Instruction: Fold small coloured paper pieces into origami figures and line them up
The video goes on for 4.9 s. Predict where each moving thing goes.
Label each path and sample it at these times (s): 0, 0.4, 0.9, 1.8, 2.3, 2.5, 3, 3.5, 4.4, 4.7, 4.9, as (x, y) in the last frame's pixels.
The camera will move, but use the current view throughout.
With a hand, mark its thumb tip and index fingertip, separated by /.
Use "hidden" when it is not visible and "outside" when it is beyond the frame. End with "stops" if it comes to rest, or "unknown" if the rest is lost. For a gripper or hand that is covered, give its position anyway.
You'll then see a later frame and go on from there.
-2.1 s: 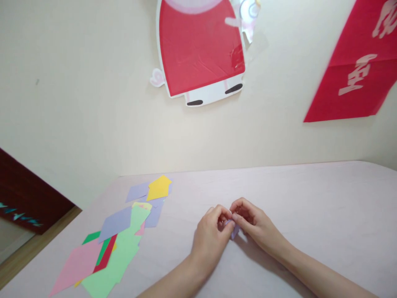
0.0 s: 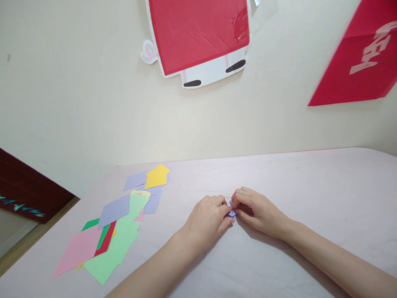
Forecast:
left hand: (233, 219)/(233, 216) (229, 211)/(233, 215) (226, 208)/(232, 209) (228, 202)/(230, 208) (232, 204)/(230, 206) (231, 203)/(229, 206) (230, 201)/(230, 207) (232, 208)/(231, 205) (227, 210)/(231, 204) (227, 212)/(223, 200) (225, 217)/(222, 206)
right hand: (241, 210)/(236, 214) (239, 210)/(236, 213) (243, 204)/(236, 207) (232, 206)/(234, 207) (231, 208)/(232, 208) (230, 205)/(232, 210) (232, 206)/(234, 210) (230, 203)/(235, 210) (230, 205)/(234, 210) (235, 207)/(237, 211) (231, 211)/(227, 209)

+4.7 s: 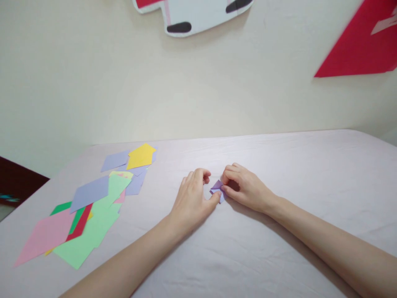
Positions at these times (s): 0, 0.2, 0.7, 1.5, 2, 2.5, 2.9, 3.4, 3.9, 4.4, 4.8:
left hand: (216, 192)/(212, 180) (214, 196)/(211, 186) (213, 198)/(216, 189) (216, 202)/(219, 194) (221, 219)/(227, 200) (226, 220)/(226, 196) (224, 220)/(226, 197) (221, 221)/(225, 196) (223, 221)/(225, 196) (224, 221)/(223, 194) (225, 219)/(228, 195)
right hand: (225, 186)/(226, 190) (221, 190)/(216, 188) (224, 188)/(217, 189) (221, 186)/(219, 190) (219, 181)/(217, 182) (219, 181)/(217, 183) (220, 179)/(224, 184) (221, 174)/(225, 183) (219, 176)/(227, 185) (217, 182)/(222, 185) (217, 182)/(223, 185)

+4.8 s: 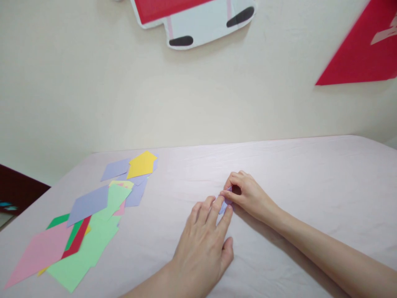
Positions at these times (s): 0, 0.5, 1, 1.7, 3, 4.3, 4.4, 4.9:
folded lavender origami paper: (225, 203) (225, 201) (226, 201) (225, 198) (225, 203) (224, 204) (228, 205) (233, 209)
left hand: (229, 234)/(232, 208) (233, 237)/(232, 208) (235, 237)/(231, 206) (236, 242)/(229, 210) (237, 249)/(227, 221) (224, 247)/(228, 217) (222, 249)/(232, 216) (221, 222)/(236, 214)
right hand: (220, 192)/(227, 196) (222, 188)/(228, 192) (222, 186)/(229, 191) (222, 192)/(225, 171) (226, 185)/(224, 171) (228, 193)/(227, 198) (229, 191)/(228, 197) (229, 195)/(220, 188)

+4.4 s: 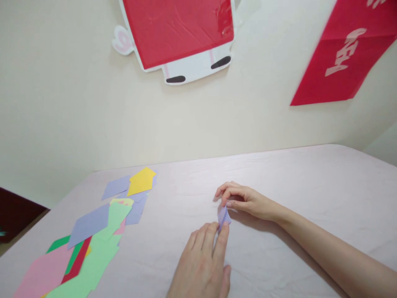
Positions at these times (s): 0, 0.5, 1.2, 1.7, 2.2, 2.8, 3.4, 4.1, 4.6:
folded lavender origami paper: (223, 217) (228, 221) (232, 221) (228, 224) (232, 221) (231, 222) (227, 221) stops
left hand: (220, 263)/(228, 228) (217, 234)/(230, 225) (231, 225)/(229, 225) (229, 224)/(226, 224) (227, 215)/(230, 222) (225, 216)/(229, 220) (224, 211)/(229, 215) (225, 209)/(226, 212) (228, 209)/(226, 213)
right hand: (223, 204)/(223, 210) (225, 207)/(216, 201) (236, 228)/(233, 225) (229, 218)/(231, 224) (234, 213)/(235, 217) (230, 212)/(233, 215) (226, 212)/(230, 213) stops

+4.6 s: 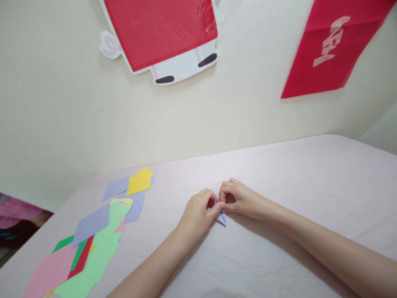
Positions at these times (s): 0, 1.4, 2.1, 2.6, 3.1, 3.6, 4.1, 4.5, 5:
right hand: (220, 208)/(224, 206) (219, 208)/(224, 208) (222, 209)/(223, 208) (227, 220)/(223, 208) (224, 210)/(223, 208) (225, 211)/(224, 207) (224, 210)/(223, 208) (225, 214)/(224, 208) (228, 215)/(225, 208)

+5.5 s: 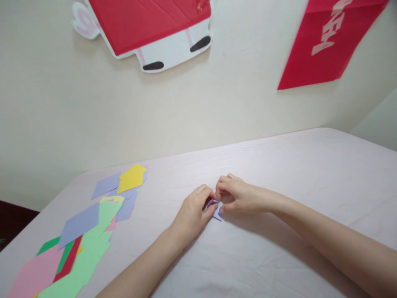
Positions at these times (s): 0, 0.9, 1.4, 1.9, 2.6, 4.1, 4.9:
folded lavender origami paper: (216, 209) (215, 209) (211, 192) (212, 198) (215, 195) (217, 204) (218, 199)
left hand: (214, 204)/(218, 204) (212, 197)/(214, 203) (212, 195)/(207, 184) (217, 206)/(222, 194) (218, 203)/(213, 184) (212, 224)/(219, 205) (227, 237)/(220, 203)
right hand: (221, 210)/(221, 204) (215, 199)/(221, 204) (216, 187)/(219, 192) (217, 198)/(209, 198) (216, 194)/(213, 196) (217, 196)/(213, 199) (216, 191)/(215, 196)

